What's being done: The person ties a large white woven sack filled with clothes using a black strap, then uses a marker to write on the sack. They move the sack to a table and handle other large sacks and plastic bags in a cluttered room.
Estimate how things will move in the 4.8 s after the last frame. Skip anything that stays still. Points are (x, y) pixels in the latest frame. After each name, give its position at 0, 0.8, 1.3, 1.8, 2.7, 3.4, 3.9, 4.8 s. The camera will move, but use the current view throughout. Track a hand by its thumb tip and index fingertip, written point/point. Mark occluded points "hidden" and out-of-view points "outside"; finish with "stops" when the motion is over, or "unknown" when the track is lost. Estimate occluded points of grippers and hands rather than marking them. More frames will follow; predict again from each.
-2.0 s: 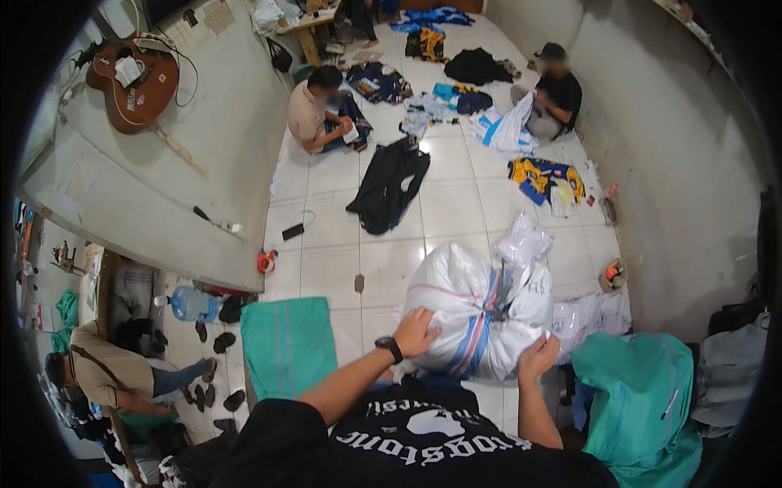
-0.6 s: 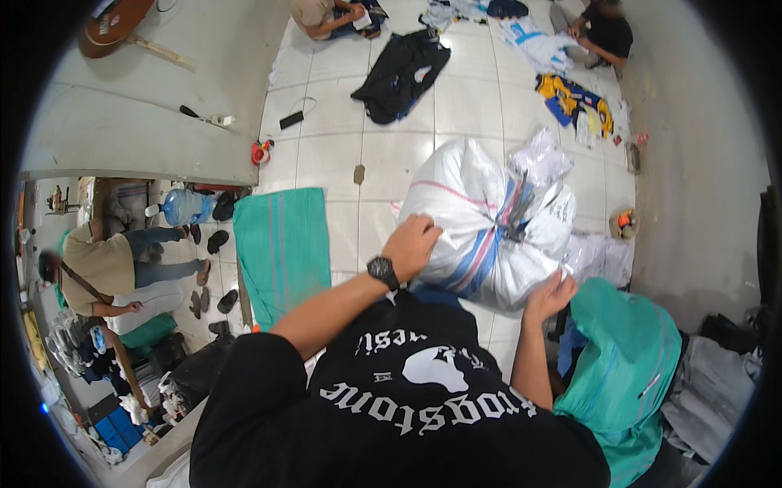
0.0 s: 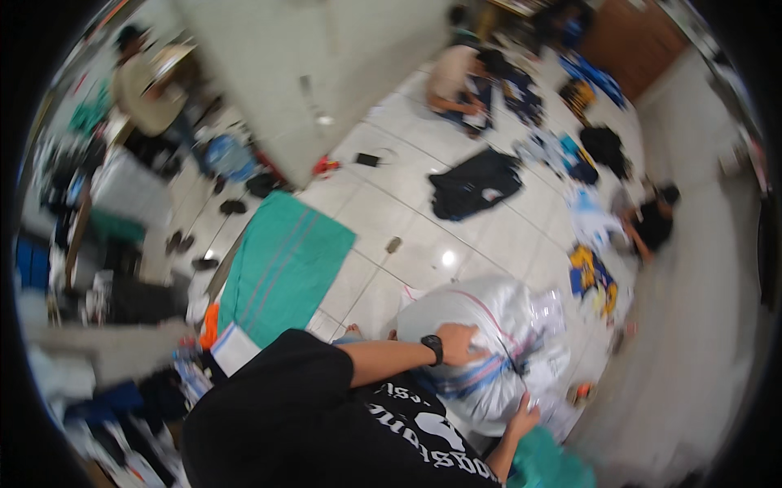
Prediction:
large filled white woven sack tied with black strap: (483, 348) (334, 285) (177, 232) (155, 219) (146, 200) (135, 204) (119, 214) (137, 161)
left hand: (482, 349)/(470, 337) (338, 289)/(342, 287) (170, 262)/(174, 268) (153, 244)/(156, 250) (142, 210)/(144, 211) (128, 211)/(132, 211) (113, 239)/(115, 242) (128, 165)/(127, 166)
right hand: (528, 396)/(531, 403) (335, 284)/(370, 297) (216, 225)/(224, 231) (170, 196)/(179, 196) (162, 165)/(170, 168) (147, 175)/(153, 172) (129, 213)/(130, 217) (150, 154)/(153, 156)

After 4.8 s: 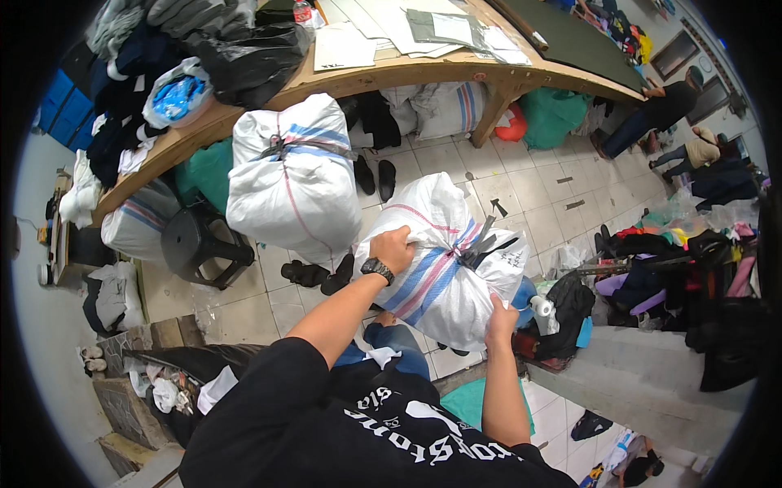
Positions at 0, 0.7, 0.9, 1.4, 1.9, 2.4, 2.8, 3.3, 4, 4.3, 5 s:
large filled white woven sack tied with black strap: (442, 262) (443, 252) (440, 243) (444, 185) (464, 115) (472, 125) (475, 121) (474, 119) (477, 121) stops
left hand: (411, 244)/(405, 241) (418, 248)/(415, 247) (415, 248)/(410, 248) (411, 179)/(407, 174) (380, 155)/(375, 147) (412, 168)/(404, 165) (332, 169)/(304, 136) unknown
right hand: (493, 297)/(490, 300) (494, 315)/(492, 329) (484, 316)/(484, 333) (469, 288)/(465, 301) (491, 122)/(482, 127) (491, 141)/(478, 145) (491, 135)/(479, 137) (496, 131)/(482, 135) (494, 135)/(480, 137) (491, 133)/(477, 136) (490, 139)/(476, 144)

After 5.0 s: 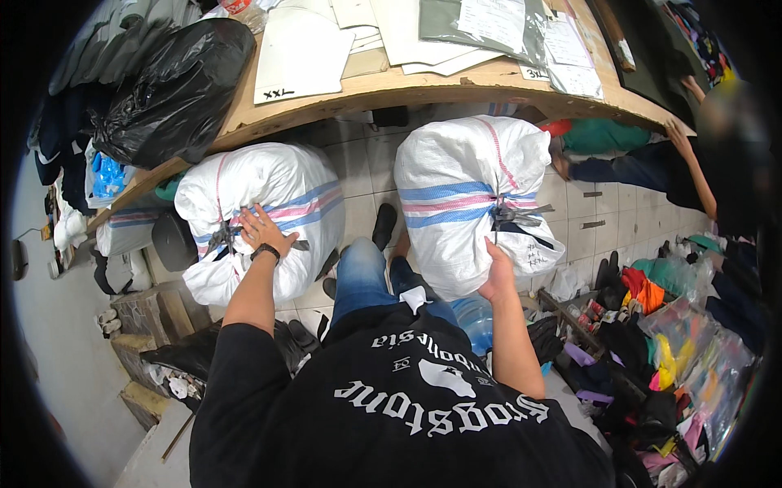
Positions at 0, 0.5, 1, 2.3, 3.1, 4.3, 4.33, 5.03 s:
large filled white woven sack tied with black strap: (474, 205) (475, 202) (467, 198) (396, 189) (383, 192) (384, 200) stops
left hand: (295, 237)/(253, 205) (295, 237)/(254, 206) (406, 195)/(384, 158) (353, 132)/(348, 124) (321, 138)/(309, 124) (449, 282)/(476, 244) (469, 336)/(507, 309) (417, 376)/(415, 367)
right hand: (485, 240)/(468, 235) (488, 242)/(469, 236) (478, 236)/(459, 231) (372, 227)/(362, 228) (461, 204)/(459, 197) (348, 422)/(340, 420) (341, 421)/(333, 419) (354, 442)/(347, 439)

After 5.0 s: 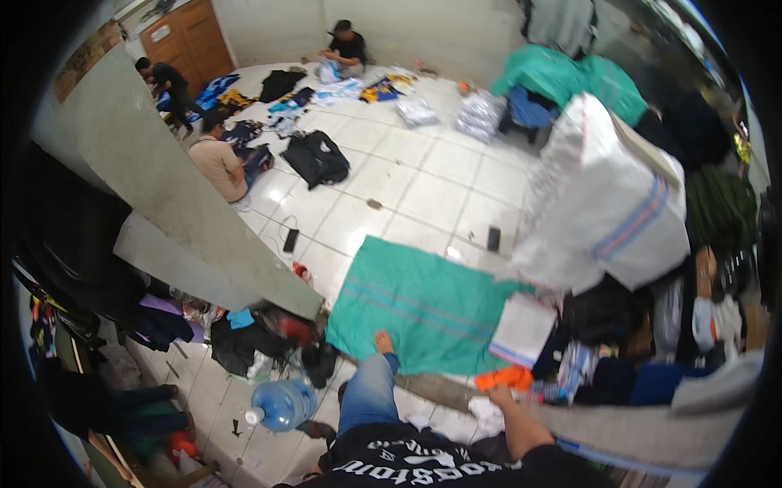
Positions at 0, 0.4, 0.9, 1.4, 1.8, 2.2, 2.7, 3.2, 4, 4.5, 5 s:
left hand: (332, 447)/(330, 452) (339, 264)/(332, 267) (380, 215)/(370, 218) (404, 172)/(401, 179) (427, 88)/(425, 92) (481, 107)/(481, 109) (480, 97)/(477, 97) (461, 119)/(459, 121) (429, 114)/(424, 115) (418, 120)/(413, 125) (421, 103)/(422, 103)
right hand: (484, 387)/(489, 392) (489, 350)/(490, 356) (494, 269)/(495, 277) (505, 158)/(506, 166) (510, 120)/(513, 128) (528, 110)/(531, 119) (432, 148)/(430, 153) (438, 190)/(435, 194) (462, 191)/(459, 197) (478, 195)/(475, 204) (478, 128)/(480, 138)

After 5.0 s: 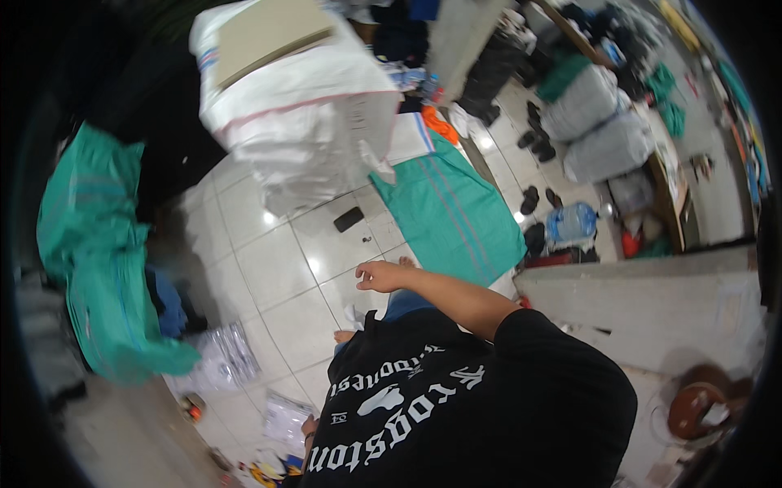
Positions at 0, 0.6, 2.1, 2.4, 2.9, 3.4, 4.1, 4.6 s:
folded stack of empty white woven sacks: (409, 138) (409, 138) (395, 133) (420, 91) (450, 28) (441, 33) outside outside
left hand: (318, 412)/(314, 412) (371, 238)/(363, 235) (430, 169)/(408, 168) (431, 172)/(413, 174) (414, 15)/(419, 25) outside outside outside
right hand: (360, 286)/(361, 276) (487, 205)/(484, 208) (419, 149)/(423, 156) (445, 109)/(442, 116) (480, 66)/(472, 69) (461, 41)/(441, 48) (443, 6)/outside (439, 3)/outside

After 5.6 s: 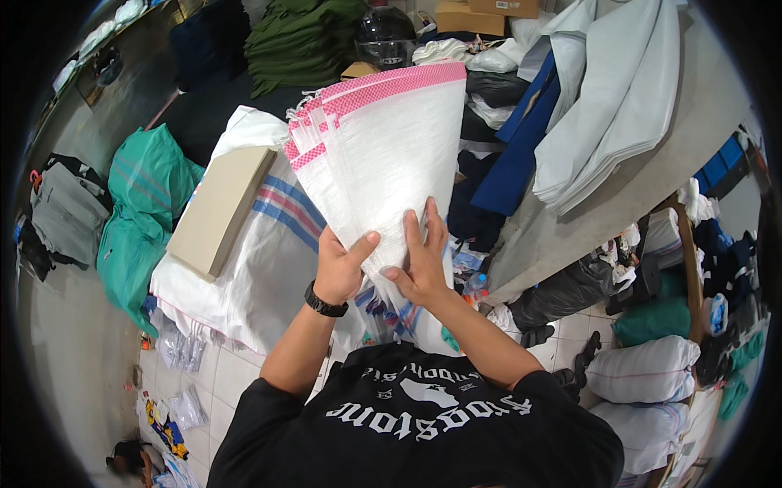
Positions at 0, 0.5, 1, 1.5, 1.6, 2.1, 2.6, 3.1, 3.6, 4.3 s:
folded stack of empty white woven sacks: (379, 177) (357, 163) (352, 167) (381, 171) (373, 165) (403, 221) (437, 239) (404, 283) (427, 309) (417, 146)
single empty white woven sack with blue and pink stripes: hidden hidden (513, 194) (506, 201) (493, 203) (513, 195) (646, 287) (658, 387) (653, 416) (591, 395)
left hand: (376, 232)/(368, 203) (353, 225)/(343, 197) (279, 200)/(270, 181) (296, 173)/(296, 145) (285, 145)/(263, 127) (414, 271)/(416, 248) (367, 260)/(374, 248) (404, 278)/(387, 258) (407, 302)/(390, 305) (391, 145)/(391, 142)
right hand: (382, 271)/(408, 212) (391, 240)/(395, 226) (582, 174)/(585, 165) (465, 195)/(476, 163) (459, 190)/(464, 175) (492, 206)/(478, 208) unknown

